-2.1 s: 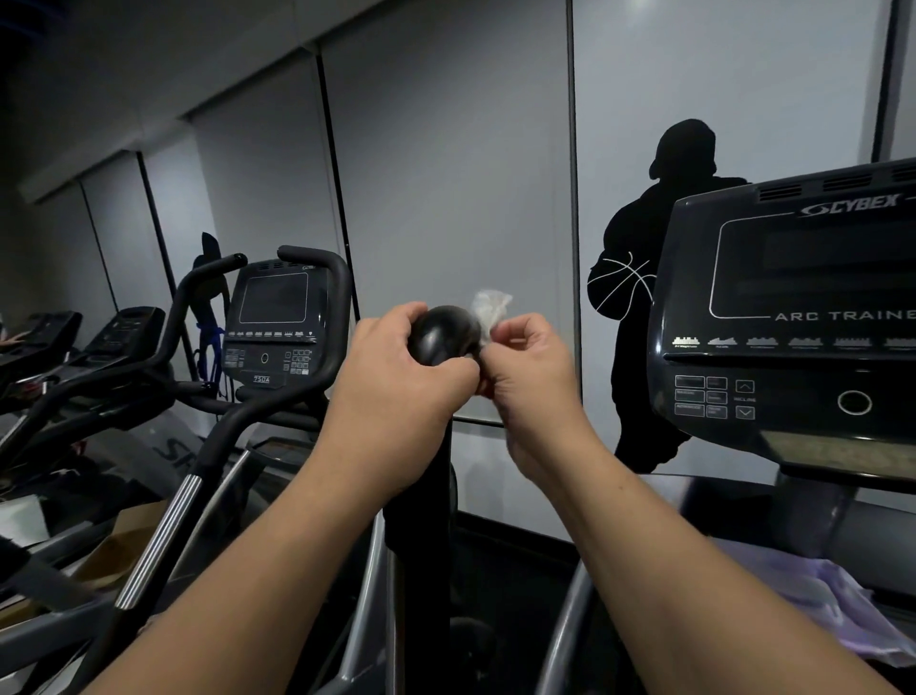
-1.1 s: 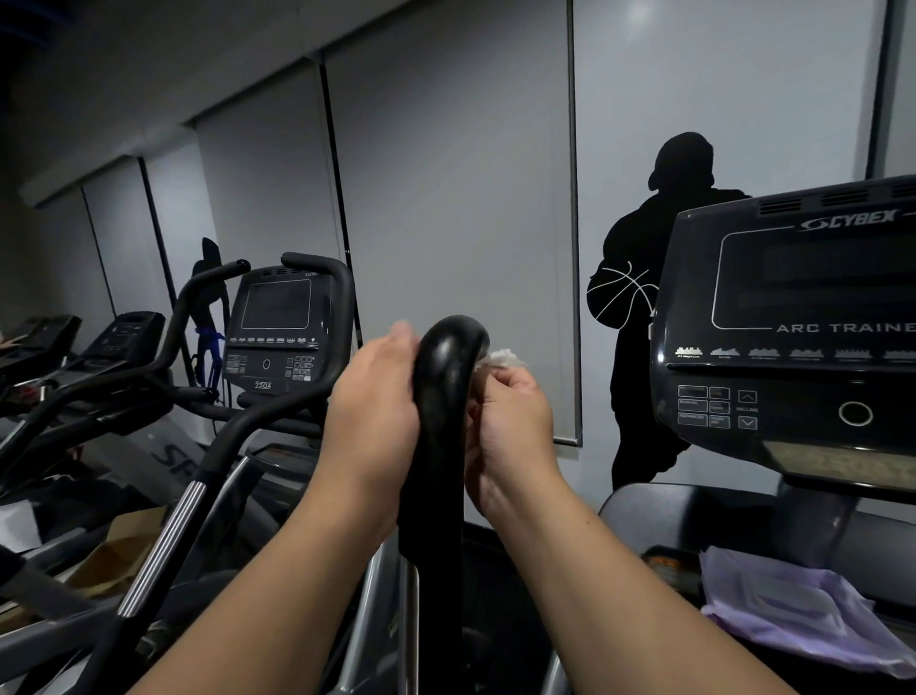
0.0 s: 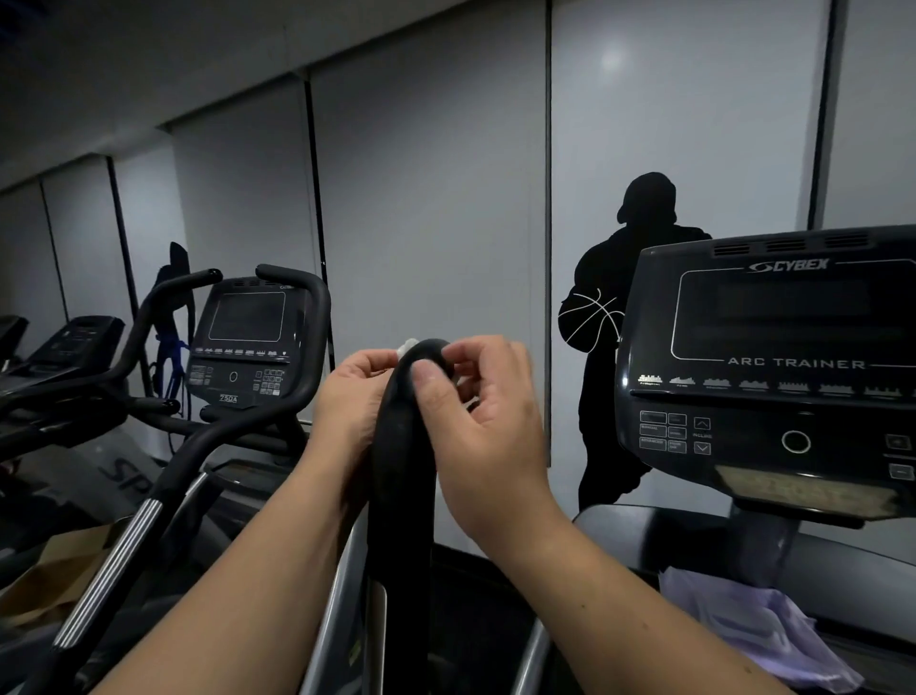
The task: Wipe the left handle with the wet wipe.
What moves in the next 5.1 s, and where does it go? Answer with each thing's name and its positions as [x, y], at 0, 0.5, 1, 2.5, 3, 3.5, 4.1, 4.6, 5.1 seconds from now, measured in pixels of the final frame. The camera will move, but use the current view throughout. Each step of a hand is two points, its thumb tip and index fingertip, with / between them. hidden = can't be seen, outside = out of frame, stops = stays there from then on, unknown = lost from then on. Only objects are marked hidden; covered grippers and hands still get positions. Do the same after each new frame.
white wet wipe: [408, 347] [419, 332] [436, 325] [464, 338] [444, 339] [462, 348] [471, 345] [476, 366] [479, 375]
left hand: [424, 365]/[412, 360] [428, 344]/[428, 334] [432, 336]/[441, 331] [449, 342]/[441, 327] [430, 320]/[421, 293] [454, 340]/[451, 330] [446, 337]/[450, 337] stops
right hand: [421, 365]/[435, 366] [409, 374]/[435, 364] [414, 378]/[437, 361] [414, 380]/[433, 364] [456, 351]/[445, 344] [466, 367]/[465, 357] [456, 395]/[467, 386] [443, 402]/[455, 391] [434, 406]/[439, 389]

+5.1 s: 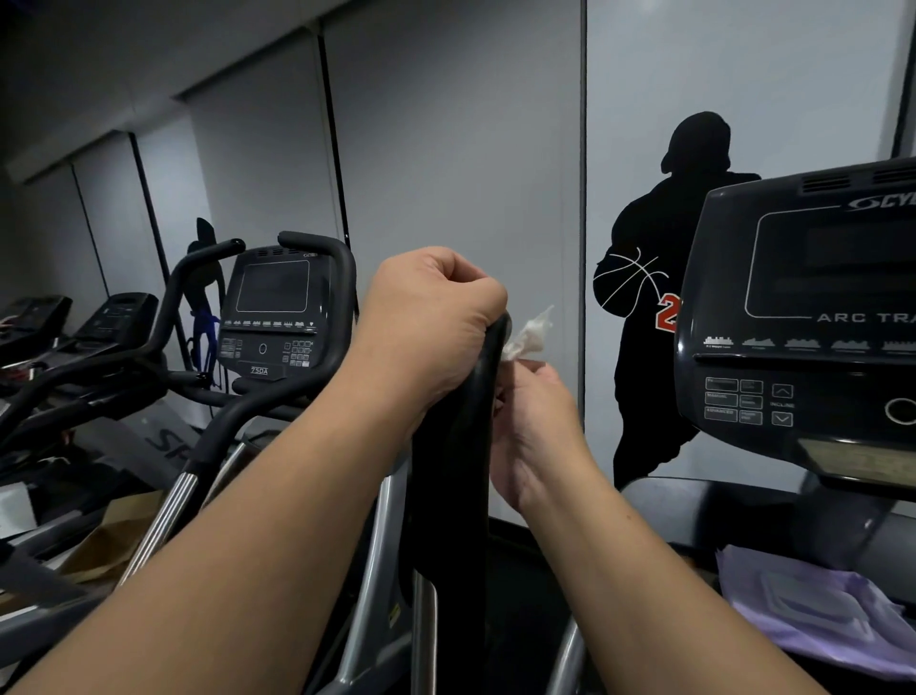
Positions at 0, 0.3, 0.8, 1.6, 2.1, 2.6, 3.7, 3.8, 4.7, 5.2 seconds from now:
white wet wipe: [527, 338] [524, 350] [515, 358] [430, 325] [439, 323] [453, 350] [448, 364] [448, 365] [441, 370] [434, 360]
left hand: [487, 296]/[496, 295] [486, 295]/[494, 294] [452, 365]/[443, 373] [463, 323]/[454, 329] [439, 323]/[430, 326] [444, 341]/[460, 335] [440, 342]/[461, 336] [425, 348]/[448, 339] [413, 346]/[415, 351] [429, 342]/[439, 342]
right hand: [476, 375]/[481, 355] [473, 376]/[478, 366] [466, 376]/[456, 365] [449, 310]/[444, 315] [457, 314]/[442, 313] [460, 314]/[436, 311] [466, 319]/[439, 308] [467, 319]/[437, 308] [480, 314]/[464, 317] [472, 322]/[441, 310]

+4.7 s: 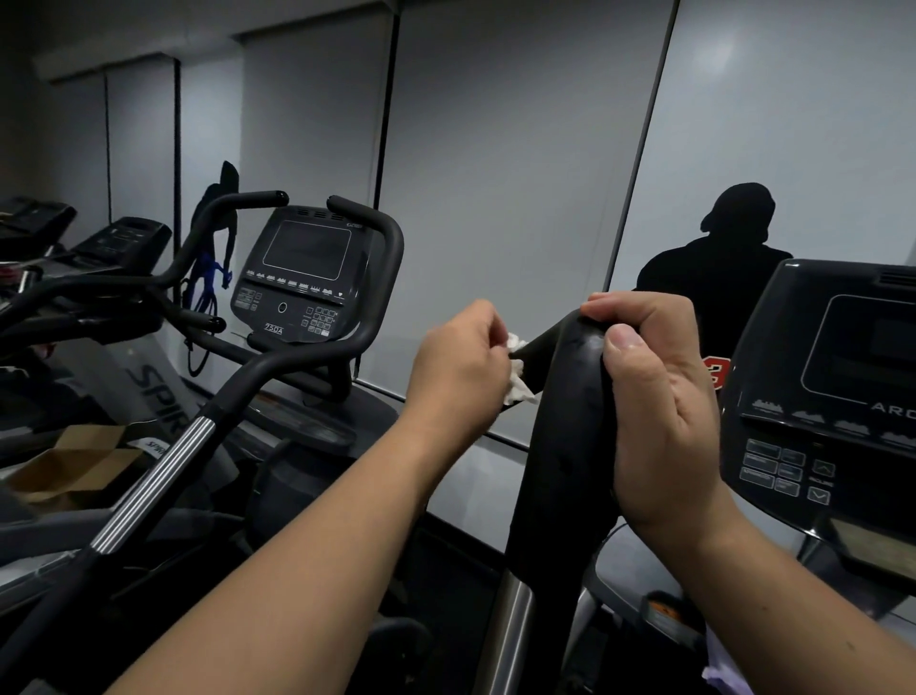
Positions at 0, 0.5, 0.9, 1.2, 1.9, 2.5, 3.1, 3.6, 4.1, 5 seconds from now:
white wet wipe: [515, 373] [513, 361] [511, 352] [528, 334] hidden hidden hidden hidden hidden [499, 394]
left hand: [490, 342]/[494, 348] [505, 342]/[516, 344] [505, 356]/[521, 342] [514, 369]/[540, 350] [547, 367]/[555, 389] [518, 380]/[518, 390] [513, 388]/[513, 384] [508, 384]/[509, 374] [508, 434]/[505, 436] [478, 384]/[477, 403]
right hand: [613, 328]/[584, 326] [617, 334]/[579, 315] [587, 321]/[558, 326] [555, 333]/[532, 340] [536, 348]/[521, 354] [520, 403]/[517, 401] [524, 416]/[534, 435] [534, 419]/[533, 438] [532, 415]/[536, 434] [555, 343]/[545, 358]

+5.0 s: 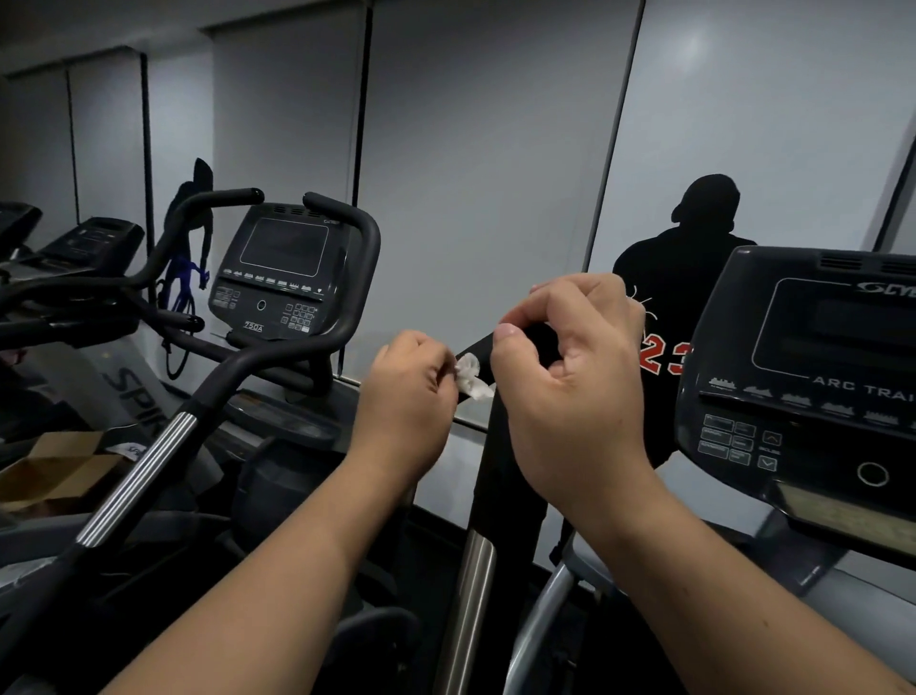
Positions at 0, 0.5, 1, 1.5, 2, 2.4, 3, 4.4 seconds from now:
white wet wipe: [469, 377] [441, 367] [429, 369] [464, 365] [446, 367] [423, 370] [394, 394] [510, 409]
left hand: [450, 369]/[448, 385] [425, 365]/[427, 372] [420, 364]/[417, 375] [446, 355]/[447, 363] [425, 368]/[428, 378] [404, 373]/[410, 375] [398, 413]/[392, 399] [516, 416]/[506, 421]
right hand: [508, 324]/[501, 338] [520, 323]/[499, 340] [523, 326]/[498, 336] [529, 323]/[500, 331] [533, 325]/[503, 331] [531, 326]/[502, 334] [527, 327]/[500, 336] [527, 479]/[514, 383]

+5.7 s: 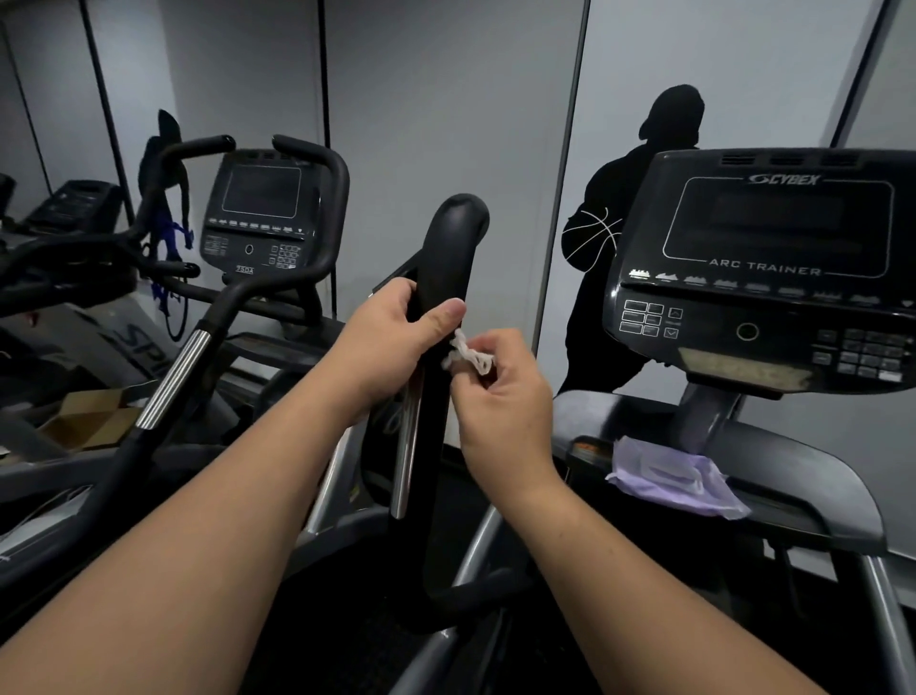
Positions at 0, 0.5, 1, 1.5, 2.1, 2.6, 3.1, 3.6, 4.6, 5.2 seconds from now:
white wet wipe: [468, 355] [470, 373] [458, 384] [441, 371] [418, 354] [441, 383] [436, 399] [404, 394] [390, 401] [395, 396]
left hand: [460, 297]/[444, 305] [459, 298]/[446, 309] [458, 298]/[450, 310] [418, 355]/[434, 363] [420, 364]/[426, 357] [425, 389]/[432, 381] [431, 408]/[436, 399] [411, 394]/[415, 397] [399, 398]/[414, 396] [406, 401]/[422, 398]
right hand: [462, 368]/[458, 361] [463, 371]/[453, 378] [455, 389]/[425, 390] [457, 388]/[426, 376] [444, 392]/[433, 389] [439, 405]/[426, 387] [437, 426]/[418, 384] [442, 435]/[435, 380] [440, 429]/[447, 384] [451, 428]/[417, 403]

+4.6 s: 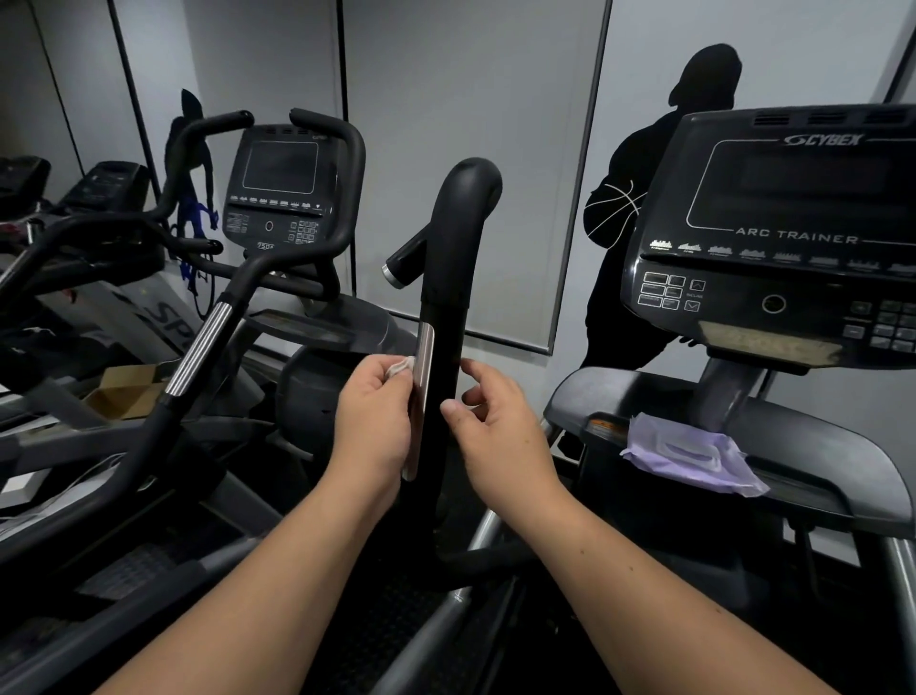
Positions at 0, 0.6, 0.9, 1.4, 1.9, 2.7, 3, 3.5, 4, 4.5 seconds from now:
white wet wipe: [401, 367] [406, 363] [407, 366] [459, 406] [461, 406] [435, 440] [432, 450] [419, 493] [421, 493] [418, 510]
left hand: [409, 364]/[423, 362] [416, 368]/[432, 365] [412, 370]/[432, 362] [411, 373]/[438, 369] [427, 389]/[434, 367] [424, 388]/[431, 371] [425, 388]/[431, 371] [391, 484]/[410, 475] [430, 517]/[432, 492] [396, 514]/[404, 514]
right hand: [449, 394]/[457, 351] [460, 394]/[427, 368] [449, 405]/[451, 401] [453, 399]/[453, 394] [436, 431]/[436, 438] [435, 439]/[443, 450] [431, 452]/[443, 466] [414, 494]/[428, 505] [440, 497]/[423, 497] [432, 502]/[438, 502]

